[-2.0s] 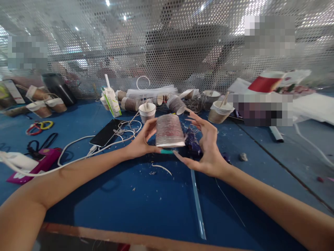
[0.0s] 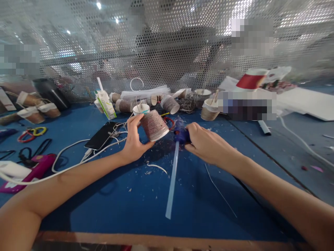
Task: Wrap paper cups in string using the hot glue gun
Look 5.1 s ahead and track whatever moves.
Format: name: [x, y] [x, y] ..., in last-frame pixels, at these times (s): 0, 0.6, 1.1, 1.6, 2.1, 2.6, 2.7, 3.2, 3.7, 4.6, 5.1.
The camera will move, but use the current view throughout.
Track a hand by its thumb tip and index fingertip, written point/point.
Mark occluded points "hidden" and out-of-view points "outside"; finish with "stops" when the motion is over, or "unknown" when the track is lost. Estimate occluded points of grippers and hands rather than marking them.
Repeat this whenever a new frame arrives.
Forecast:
string-wrapped paper cup: [155, 126] [149, 124] [149, 123] [148, 124] [144, 123] [143, 125] [143, 125] [147, 125] [148, 126] [152, 129] [152, 130]
blue hot glue gun: [182, 135] [195, 135] [189, 141] [191, 139] [186, 137] [173, 139] [172, 142] stops
left hand: [157, 139]/[144, 114] [151, 135]/[139, 113] [151, 135]/[138, 114] [150, 135]/[138, 113] [148, 134]/[134, 113] [147, 134]/[134, 114] [147, 134]/[134, 114] [147, 135]/[138, 115] [149, 137]/[138, 115] [151, 141]/[143, 118] [152, 142]/[144, 119]
right hand: [187, 141]/[187, 138] [174, 141]/[178, 142] [172, 146]/[178, 153] [176, 144]/[186, 150] [176, 138]/[186, 144] [175, 146]/[179, 123] [175, 147]/[178, 123] [169, 156]/[160, 154] [175, 143]/[170, 151] [177, 138]/[175, 148] [181, 136]/[178, 148]

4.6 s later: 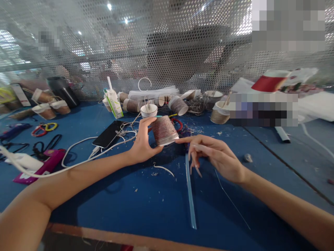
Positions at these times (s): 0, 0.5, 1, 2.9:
string-wrapped paper cup: [165, 131] [166, 132] [166, 132] [152, 129]
left hand: [164, 143]/[158, 119] [165, 144]/[158, 120] [163, 144]/[158, 120] [159, 155]/[163, 157]
right hand: [197, 143]/[192, 152] [202, 140]/[196, 153] [204, 140]/[198, 148] [190, 130]/[192, 121]

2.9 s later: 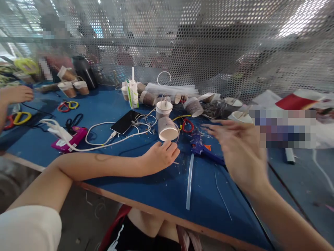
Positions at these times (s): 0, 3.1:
left hand: [171, 151]/[172, 153] [138, 124]/[138, 118]
right hand: [204, 136]/[207, 128] [224, 100]/[230, 118]

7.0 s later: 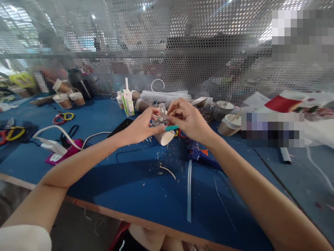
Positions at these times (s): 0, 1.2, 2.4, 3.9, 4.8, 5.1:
blue hot glue gun: [201, 155] [201, 155] [201, 155] [201, 155] [199, 155] [196, 150]
left hand: [168, 126]/[161, 115] [140, 117]/[135, 121] [172, 138]/[170, 127] [135, 134]/[138, 134] [159, 147]/[163, 121] [165, 140]/[164, 120]
right hand: [163, 117]/[170, 113] [206, 95]/[210, 90] [172, 105]/[175, 100] [184, 113]/[183, 114] [211, 165]/[206, 154] [204, 157]/[202, 151]

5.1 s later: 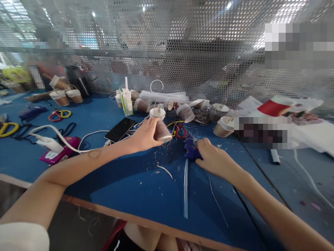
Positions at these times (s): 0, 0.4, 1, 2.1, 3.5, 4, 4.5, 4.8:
string-wrapped paper cup: [162, 132] [159, 134] [160, 135] [161, 136] [158, 130] [154, 128] [156, 130] [159, 132]
blue hot glue gun: [192, 150] [211, 143] [200, 153] [198, 153] [212, 148] stops
left hand: [163, 139]/[162, 119] [157, 138]/[162, 123] [161, 142]/[161, 122] [163, 142]/[161, 124] [156, 135]/[156, 119] [155, 133]/[150, 117] [157, 136]/[153, 119] [157, 137]/[156, 121]
right hand: [200, 156]/[197, 151] [202, 147]/[205, 146] [181, 155]/[186, 156] [186, 158]/[191, 162] [214, 137]/[219, 138] [168, 139]/[165, 134] [180, 126]/[179, 135] [176, 143]/[179, 136]

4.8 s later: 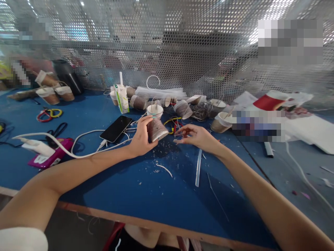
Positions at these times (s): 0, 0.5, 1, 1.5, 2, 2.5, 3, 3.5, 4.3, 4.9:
string-wrapped paper cup: [158, 130] [162, 136] stops
left hand: [156, 136]/[154, 119] [160, 142]/[164, 125] [161, 144]/[165, 126] [159, 144]/[166, 126] [158, 141]/[167, 126] [157, 140]/[167, 127] [158, 140]/[167, 126] [156, 138]/[166, 127] [158, 143]/[168, 126] [161, 149]/[168, 127]
right hand: [176, 140]/[177, 133] [180, 130]/[182, 135] [187, 126]/[188, 140] [175, 131]/[177, 145] [178, 128]/[186, 143] [187, 122]/[186, 141] [175, 132]/[178, 130] [173, 138]/[171, 117] [168, 139]/[166, 122] [168, 137]/[166, 122]

